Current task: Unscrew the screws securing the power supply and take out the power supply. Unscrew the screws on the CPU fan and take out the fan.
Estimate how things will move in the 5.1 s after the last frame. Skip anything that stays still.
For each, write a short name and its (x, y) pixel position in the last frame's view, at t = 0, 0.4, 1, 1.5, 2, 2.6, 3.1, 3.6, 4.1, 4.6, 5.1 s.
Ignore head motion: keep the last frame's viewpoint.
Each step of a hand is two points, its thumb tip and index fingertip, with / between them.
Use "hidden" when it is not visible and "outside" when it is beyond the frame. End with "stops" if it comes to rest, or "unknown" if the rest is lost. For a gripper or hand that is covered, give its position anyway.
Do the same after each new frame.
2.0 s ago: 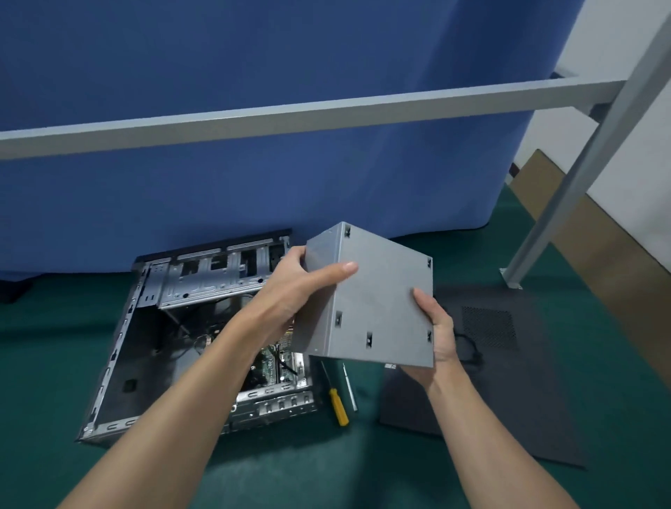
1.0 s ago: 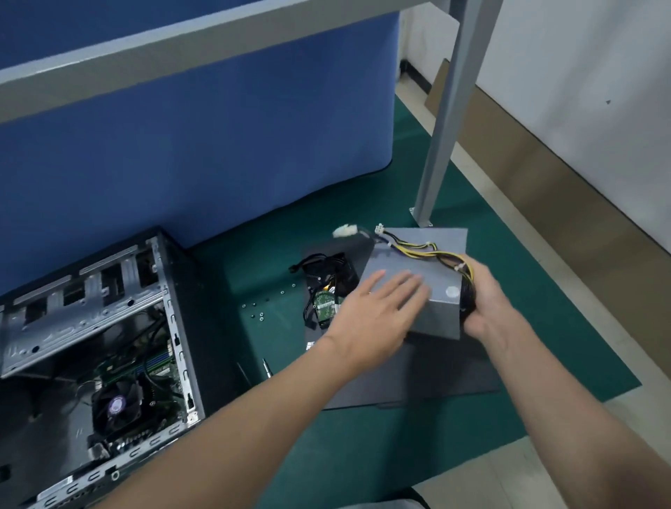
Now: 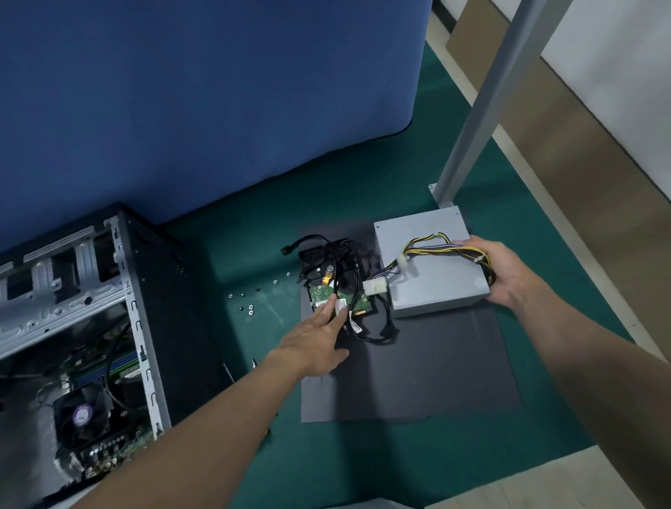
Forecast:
grey power supply with cables: (430, 262) (426, 262) (411, 260) stops
yellow-handled screwdriver: (230, 375) (230, 375) (230, 375) (230, 375) (240, 374) (31, 457) (95, 369) (75, 364) (66, 368) hidden hidden
left hand: (348, 348)/(347, 300) (343, 360)/(340, 312) (150, 431)/(144, 392) (114, 448)/(140, 428) (100, 458)/(99, 416) (51, 462)/(61, 448) (66, 438)/(56, 403) (109, 430)/(92, 365) (115, 427)/(99, 361) (118, 426)/(104, 361) (121, 424)/(103, 361)
right hand: (453, 245)/(444, 240) (458, 241)/(453, 240) (274, 386)/(275, 386) (248, 398)/(259, 397) (243, 383)/(263, 381) (32, 457)/(37, 463) (95, 372)/(97, 367) (75, 364)/(86, 367) (65, 367)/(75, 367) (44, 391)/(51, 389) (40, 383)/(59, 379)

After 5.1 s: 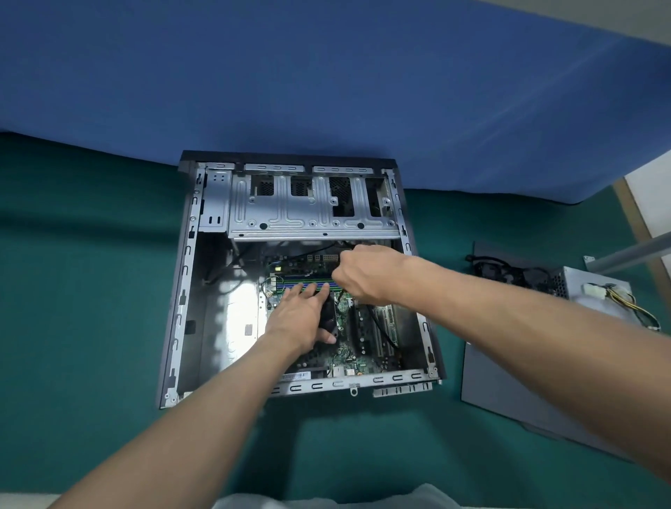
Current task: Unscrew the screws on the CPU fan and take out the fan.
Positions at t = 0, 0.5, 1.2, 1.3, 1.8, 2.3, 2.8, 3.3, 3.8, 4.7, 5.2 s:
right hand: (345, 274)/(347, 277) (352, 271)/(363, 280) (359, 276)/(359, 287) (354, 272)/(355, 279) (358, 275)/(359, 285) (329, 278)/(347, 280) (346, 277)/(352, 283) (341, 277)/(351, 279) (353, 274)/(352, 281) (350, 279)/(357, 286) (356, 285)/(350, 286)

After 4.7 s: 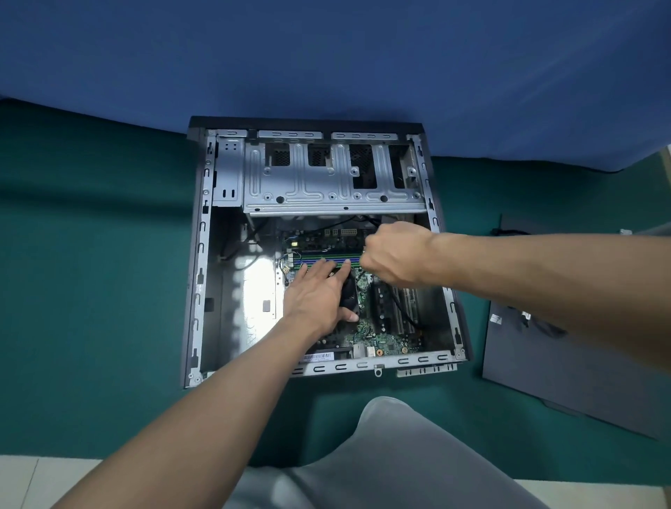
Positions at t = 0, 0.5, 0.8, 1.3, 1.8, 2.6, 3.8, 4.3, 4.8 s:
right hand: (373, 257)/(381, 264) (378, 262)/(374, 264) (366, 263)/(374, 263) (375, 253)/(383, 261) (363, 241)/(368, 257) (383, 258)/(377, 267) (372, 252)/(384, 261) (356, 256)/(365, 254) (375, 254)/(380, 259)

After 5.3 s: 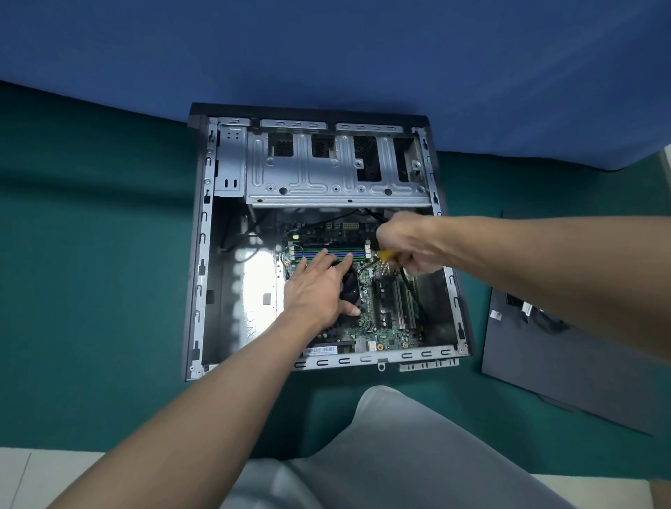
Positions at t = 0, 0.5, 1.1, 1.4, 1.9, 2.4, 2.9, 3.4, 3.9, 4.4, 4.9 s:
right hand: (385, 242)/(383, 254) (368, 247)/(382, 252) (371, 248)/(383, 252) (365, 235)/(374, 248) (371, 261)/(385, 265) (384, 245)/(381, 255) (363, 230)/(373, 244) (377, 246)/(389, 253) (374, 240)/(382, 251) (371, 232)/(374, 247) (375, 252)/(387, 262)

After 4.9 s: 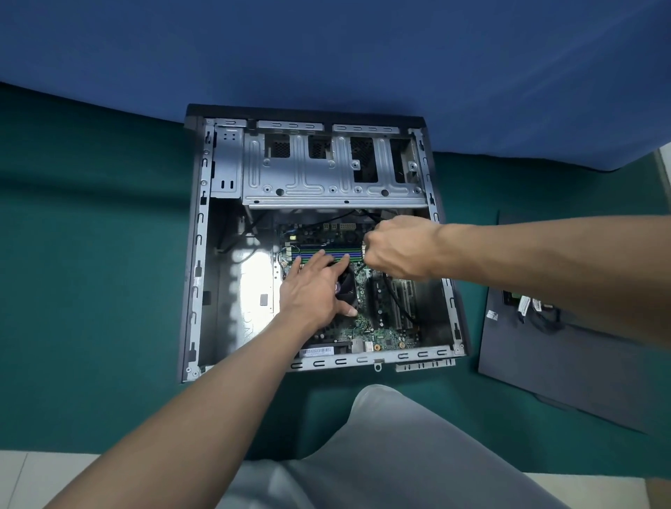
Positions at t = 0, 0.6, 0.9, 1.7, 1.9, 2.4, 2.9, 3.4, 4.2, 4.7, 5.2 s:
yellow-handled screwdriver: (368, 252) (365, 254) (364, 255) (365, 260) (365, 261) (405, 283) (406, 292) (397, 291) (370, 299) (379, 292) (363, 298)
right hand: (371, 253)/(384, 262) (370, 247)/(381, 252) (354, 256)/(376, 261) (358, 251)/(369, 262) (373, 255)/(380, 256) (394, 285)/(391, 281) (397, 295)/(396, 291) (393, 290)/(393, 287) (376, 281)/(384, 293) (380, 273)/(393, 281) (357, 279)/(383, 289)

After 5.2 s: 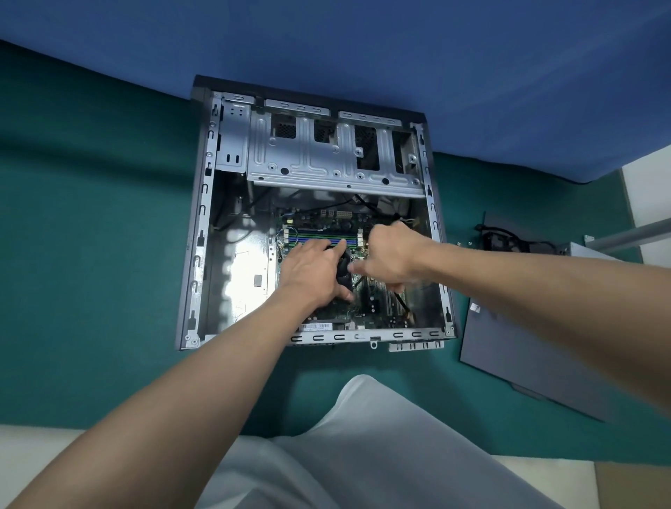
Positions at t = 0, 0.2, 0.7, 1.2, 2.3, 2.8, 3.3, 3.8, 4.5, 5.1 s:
yellow-handled screwdriver: (362, 279) (366, 277) (362, 279) hidden (382, 278) (380, 279) (378, 279) (376, 279) (382, 280) (382, 274)
right hand: (357, 260)/(382, 271) (375, 263)/(377, 276) (354, 258)/(376, 266) (359, 282)/(366, 279) (387, 274)/(380, 280) (357, 275)/(366, 278) (370, 277)/(387, 286) (379, 267)/(383, 276) (382, 274)/(378, 282) (378, 261)/(382, 273)

